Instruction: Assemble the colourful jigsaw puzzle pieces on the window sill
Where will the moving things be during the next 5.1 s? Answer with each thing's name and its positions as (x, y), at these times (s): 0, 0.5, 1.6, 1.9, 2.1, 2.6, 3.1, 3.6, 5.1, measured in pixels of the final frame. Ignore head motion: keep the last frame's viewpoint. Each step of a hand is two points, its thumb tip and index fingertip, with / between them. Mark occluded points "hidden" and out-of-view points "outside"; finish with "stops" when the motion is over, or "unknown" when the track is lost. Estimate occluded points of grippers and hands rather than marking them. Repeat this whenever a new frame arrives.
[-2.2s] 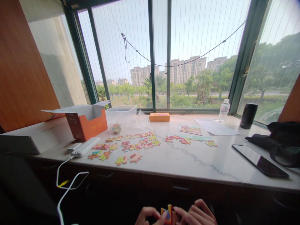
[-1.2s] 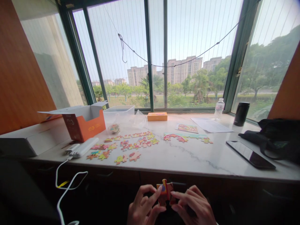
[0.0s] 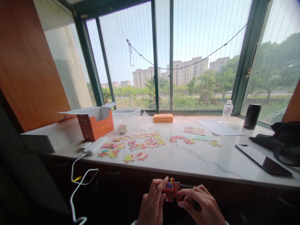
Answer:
red jigsaw puzzle piece: (171, 189) (173, 156) (178, 138) stops
left hand: (163, 195)/(167, 179) (166, 159)/(171, 146) (175, 139)/(176, 139) (174, 140)/(175, 140) (174, 141)/(175, 140) (175, 140)/(176, 139) (175, 142)/(177, 137) stops
right hand: (180, 204)/(179, 195) (180, 163)/(179, 159) (184, 138)/(184, 139) (182, 140)/(182, 141) (181, 141)/(182, 142) (181, 142)/(182, 141) (181, 142)/(183, 140) (182, 141)/(182, 139) (182, 139)/(183, 137)

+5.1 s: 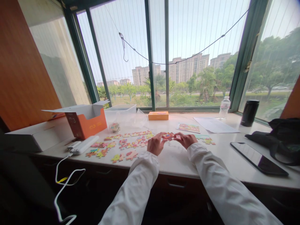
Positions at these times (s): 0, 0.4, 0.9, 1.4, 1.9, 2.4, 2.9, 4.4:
red jigsaw puzzle piece: (168, 136) (170, 137) (170, 138) (172, 139) (174, 141) (171, 139) (168, 137) (170, 135)
right hand: (174, 138)/(175, 135) (173, 139)/(175, 137) (173, 141)/(174, 138) (176, 138)/(177, 140) (177, 137)/(178, 141) (177, 137)/(177, 140) (175, 139)/(174, 136) (175, 136)/(175, 133)

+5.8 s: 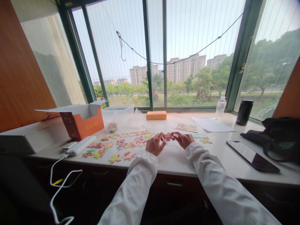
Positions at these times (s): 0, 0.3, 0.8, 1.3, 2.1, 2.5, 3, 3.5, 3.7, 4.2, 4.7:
left hand: (164, 139)/(165, 138) (165, 139)/(165, 137) (164, 137)/(165, 136) (164, 137)/(164, 136) (162, 138)/(164, 136) (163, 139)/(164, 137) (158, 137)/(159, 135) (157, 137)/(158, 135) (157, 137)/(158, 135) (164, 140)/(164, 136) (169, 145)/(166, 135)

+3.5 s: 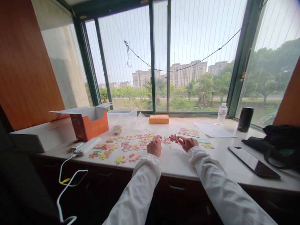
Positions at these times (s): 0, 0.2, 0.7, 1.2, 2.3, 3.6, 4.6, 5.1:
red jigsaw puzzle piece: (174, 138) (174, 139) (173, 140) (171, 142) (170, 142) stops
left hand: (161, 141)/(162, 139) (161, 141)/(162, 139) (168, 144)/(167, 140) (172, 148)/(169, 139) (169, 147)/(169, 139) stops
right hand: (178, 140)/(178, 137) (178, 140)/(178, 138) (177, 141)/(176, 139) (176, 143)/(175, 139) (175, 144)/(175, 142) (174, 145)/(175, 143) (174, 147)/(176, 147) (174, 146)/(175, 147)

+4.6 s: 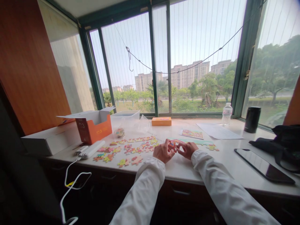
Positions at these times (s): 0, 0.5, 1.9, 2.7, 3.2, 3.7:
red jigsaw puzzle piece: (172, 146) (173, 146) (168, 156) (166, 160) stops
left hand: (172, 151)/(171, 143) (172, 151)/(171, 143) (171, 159)/(166, 152) (168, 163)/(160, 158) outside (129, 214)/(136, 224)
right hand: (177, 149)/(179, 150) (177, 149)/(179, 150) (178, 144)/(180, 149) (179, 148)/(182, 153) (179, 150)/(182, 154) (157, 151)/(162, 152)

